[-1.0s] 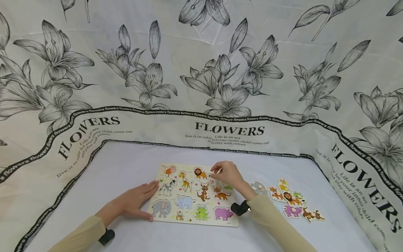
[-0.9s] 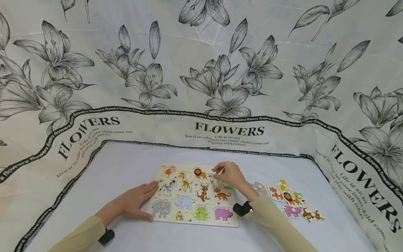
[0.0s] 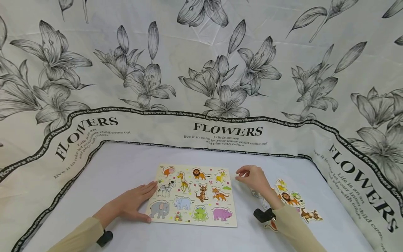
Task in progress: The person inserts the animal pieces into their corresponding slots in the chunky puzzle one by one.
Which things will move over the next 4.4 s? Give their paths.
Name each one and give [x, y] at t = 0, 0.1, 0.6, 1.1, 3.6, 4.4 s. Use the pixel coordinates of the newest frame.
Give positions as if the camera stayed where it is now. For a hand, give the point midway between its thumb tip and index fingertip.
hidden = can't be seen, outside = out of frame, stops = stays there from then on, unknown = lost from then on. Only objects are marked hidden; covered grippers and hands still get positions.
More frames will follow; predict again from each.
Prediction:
gray elephant puzzle piece: [254, 192] [254, 192] [254, 192] [254, 192] [249, 188] [235, 189]
right hand: [242, 175] [245, 176] [255, 178] [262, 180] [255, 185] [243, 185]

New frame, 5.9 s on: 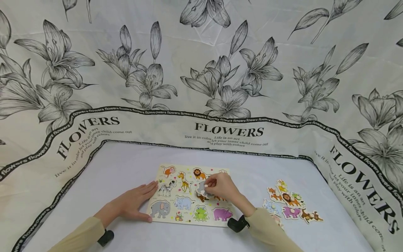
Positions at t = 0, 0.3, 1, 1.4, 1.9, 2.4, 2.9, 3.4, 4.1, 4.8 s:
gray elephant puzzle piece: [204, 188] [199, 190] [186, 195] [179, 199] [171, 203] [161, 206] [158, 208] stops
right hand: [211, 187] [206, 188] [194, 191] [187, 195] [178, 200] [169, 203] [166, 205] stops

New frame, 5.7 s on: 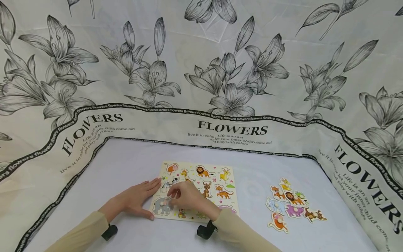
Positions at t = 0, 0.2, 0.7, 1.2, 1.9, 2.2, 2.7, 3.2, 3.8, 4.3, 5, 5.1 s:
right hand: [175, 198] [178, 197] [186, 193] [194, 190] [212, 183] [219, 183] [232, 182] [246, 182] [258, 184] [266, 192] [278, 205] [280, 208]

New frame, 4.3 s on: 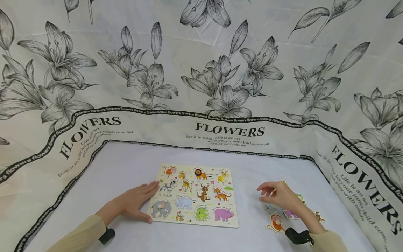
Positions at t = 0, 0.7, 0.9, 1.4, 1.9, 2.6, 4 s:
orange monkey puzzle piece: [276, 223] [276, 223] [276, 223] [276, 223] [276, 223] [276, 223] [267, 216]
right hand: [264, 194] [276, 206] [278, 209] [281, 215] [281, 220] [283, 222] [274, 214]

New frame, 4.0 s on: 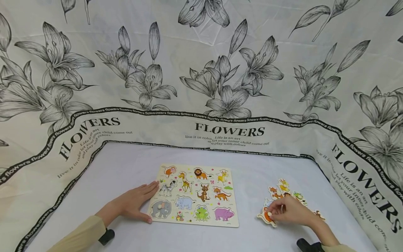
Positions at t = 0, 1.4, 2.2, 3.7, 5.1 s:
orange monkey puzzle piece: [267, 216] [239, 199] [220, 189] [191, 174] [172, 170]
right hand: [274, 214] [246, 197] [227, 189] [199, 173] [180, 167]

